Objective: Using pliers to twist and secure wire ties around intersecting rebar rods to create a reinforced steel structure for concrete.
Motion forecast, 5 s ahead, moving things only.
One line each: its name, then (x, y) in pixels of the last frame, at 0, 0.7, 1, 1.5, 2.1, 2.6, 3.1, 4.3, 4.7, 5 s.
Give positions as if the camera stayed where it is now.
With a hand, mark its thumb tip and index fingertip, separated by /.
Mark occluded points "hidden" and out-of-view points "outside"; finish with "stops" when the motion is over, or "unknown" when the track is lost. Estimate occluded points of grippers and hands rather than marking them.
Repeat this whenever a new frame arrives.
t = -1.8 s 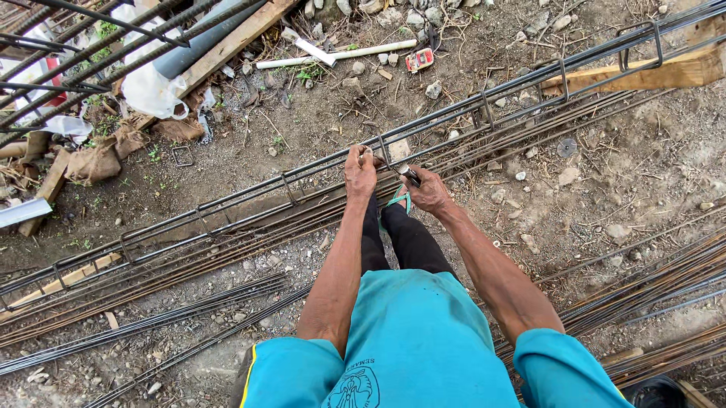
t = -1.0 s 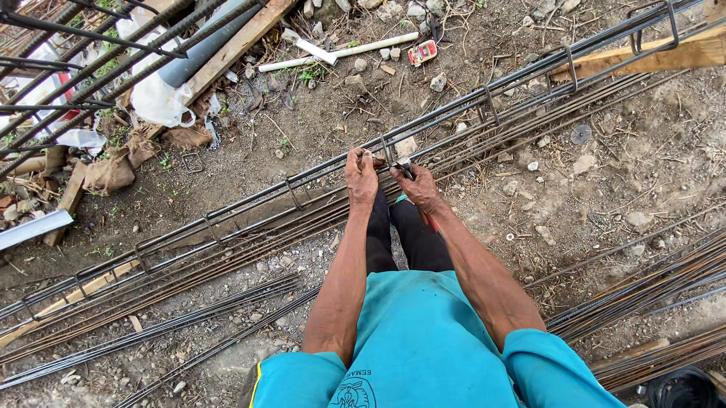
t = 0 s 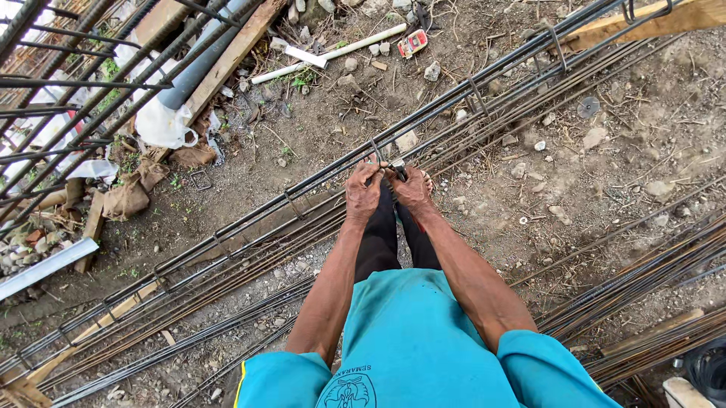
red-handled pliers: (403, 176) (401, 177) (399, 175) (401, 175) (400, 179) (373, 228) (390, 187) (396, 227) (401, 227) (403, 205)
left hand: (384, 169)/(386, 166) (387, 161)/(380, 160) (388, 168)/(384, 172) (389, 167)/(383, 178) (390, 167)/(389, 175) (385, 163)/(379, 172) (385, 162)/(380, 169) (386, 166)/(375, 176) (385, 165)/(373, 176) (383, 165)/(375, 164)
right hand: (385, 172)/(390, 176) (390, 173)/(391, 175) (389, 173)/(391, 175) (386, 175)/(392, 175) (393, 175)/(396, 176) (373, 188)/(373, 193) (380, 176)/(382, 181) (388, 216)/(379, 203) (389, 219)/(385, 222) (403, 213)/(411, 200)

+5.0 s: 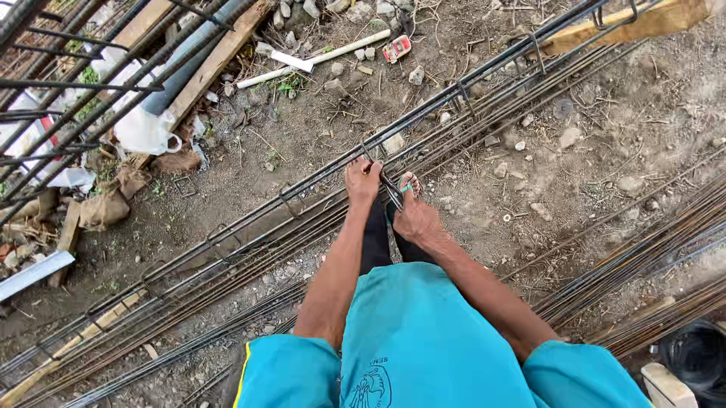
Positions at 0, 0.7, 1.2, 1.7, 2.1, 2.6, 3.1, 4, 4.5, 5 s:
red-handled pliers: (399, 204) (400, 227) (409, 217) (411, 223) (410, 223) (414, 218) (488, 219) (460, 209) (437, 186) (429, 173)
thin piece of tie wire: hidden hidden hidden hidden hidden hidden hidden (421, 202) (391, 166) hidden
left hand: (378, 165)/(370, 165) (406, 182)/(402, 187) (407, 182)/(401, 193) (416, 179)/(415, 198) (414, 181)/(412, 197) (424, 185)/(420, 189) (471, 183)/(477, 183) (416, 192)/(423, 178) (360, 139)/(373, 142) (355, 153)/(354, 152)
right hand: (400, 212)/(406, 199) (392, 237)/(397, 210) (410, 226)/(417, 223) (405, 247)/(399, 246) (404, 244)/(405, 250) (405, 241)/(412, 245) (473, 225)/(472, 237) (442, 216)/(449, 230) (412, 184)/(409, 191) (422, 181)/(419, 186)

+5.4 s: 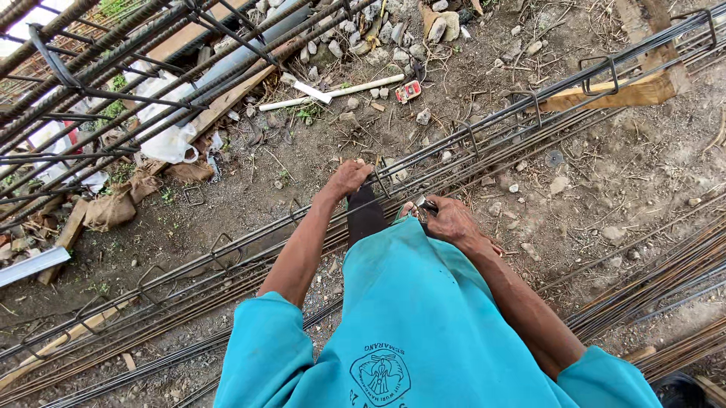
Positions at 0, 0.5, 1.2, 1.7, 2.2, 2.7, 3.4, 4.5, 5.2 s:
red-handled pliers: (430, 207) (419, 206) (399, 182) (386, 183) (388, 184) (392, 181) (389, 182) (394, 183) (395, 183)
left hand: (371, 173)/(368, 181) (375, 174)/(365, 186) (374, 167)/(373, 161) (379, 166)/(377, 167) (370, 175)/(377, 171) (377, 188)/(379, 185) (376, 186)/(373, 185) (375, 189)/(374, 178) (386, 182)/(365, 168)
right hand: (423, 215)/(420, 208) (413, 208)/(411, 205) (385, 182)/(387, 188) (377, 182)/(380, 189) (376, 182)/(382, 190) (386, 182)/(388, 191) (384, 188)/(388, 196) stops

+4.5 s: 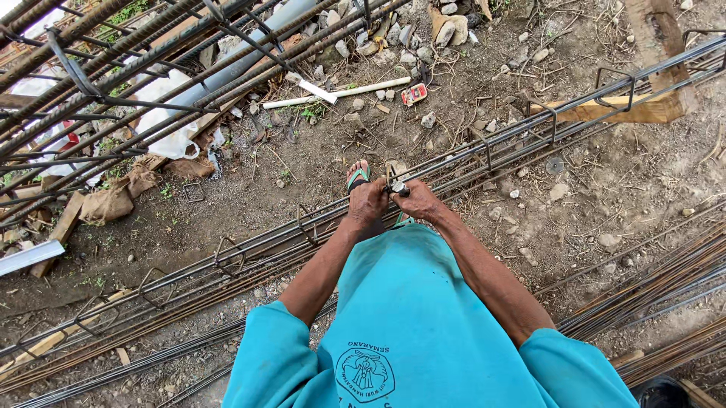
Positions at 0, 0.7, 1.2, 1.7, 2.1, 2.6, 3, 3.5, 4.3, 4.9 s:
red-handled pliers: (403, 190) (404, 190) (402, 189) (406, 183) (421, 189) (427, 160) (442, 167) (414, 194) (470, 168) (407, 139)
thin piece of tie wire: hidden hidden hidden hidden hidden hidden (487, 244) (470, 234) (369, 137) (373, 133)
left hand: (383, 194)/(382, 183) (392, 186)/(370, 171) (385, 182)/(384, 179) (383, 189)/(384, 179) (388, 188)/(383, 180) (389, 184)/(383, 180) (387, 185)/(382, 179) (385, 175)/(382, 175) (379, 152)/(382, 158) (387, 150)/(390, 155)
right hand: (394, 198)/(400, 205) (394, 196)/(400, 204) (389, 194)/(398, 202) (388, 186)/(393, 190) (394, 188)/(398, 190) (393, 177)/(395, 170) (404, 176)/(406, 165) (380, 174)/(382, 176) (480, 175)/(461, 167) (407, 154)/(398, 153)

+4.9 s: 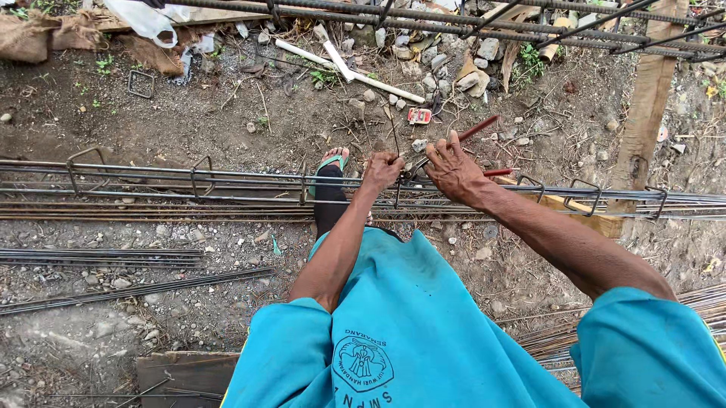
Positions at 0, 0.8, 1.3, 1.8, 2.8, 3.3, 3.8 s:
red-handled pliers: (451, 159) (460, 193) (468, 177) (470, 185) (459, 170) (465, 152) (458, 163)
thin piece of tie wire: (395, 134) (446, 148) (441, 138) (444, 130) (451, 111) (444, 111) (436, 111)
left hand: (399, 156)/(399, 161) (434, 192)/(435, 172) (432, 190)/(441, 170) (454, 190)/(458, 166) (443, 178)/(449, 150) (452, 172)/(456, 161) (459, 170)/(447, 144)
right hand: (446, 172)/(434, 166) (429, 200)/(442, 202) (471, 183)/(458, 163) (451, 189)/(456, 196) (457, 182)/(473, 175) (473, 156)/(448, 136) (472, 162)/(464, 150)

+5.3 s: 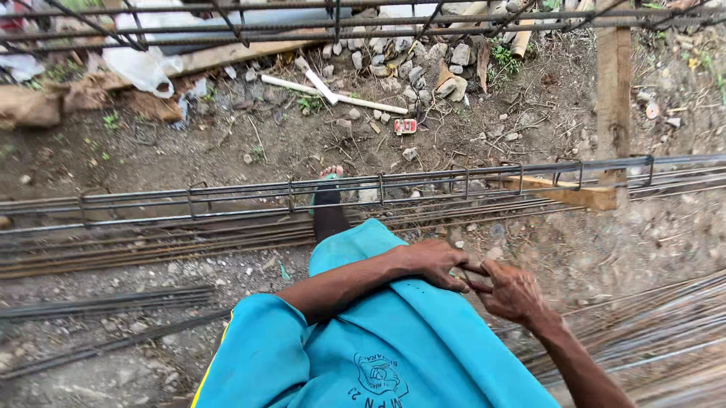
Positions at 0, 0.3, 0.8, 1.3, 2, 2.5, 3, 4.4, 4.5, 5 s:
red-handled pliers: (476, 273) (484, 308) (492, 353) (478, 339) (483, 309) (503, 258) (459, 280) (580, 261) (555, 267) (528, 301)
left hand: (473, 295)/(469, 272) (477, 310)/(472, 304) (481, 348)/(478, 342) (469, 330)/(468, 332) (518, 332)/(539, 307) (511, 282)/(498, 278) (434, 189)/(431, 193) (536, 239)/(549, 225) (538, 235)/(550, 220) (524, 193)/(533, 204)
right hand: (477, 288)/(484, 274) (479, 329)/(482, 315) (481, 356)/(495, 362) (473, 349)/(473, 342) (465, 318)/(467, 330) (472, 272)/(466, 287) (454, 295)/(458, 314) (563, 269)/(560, 259) (545, 273)/(544, 265) (525, 302)/(517, 292)

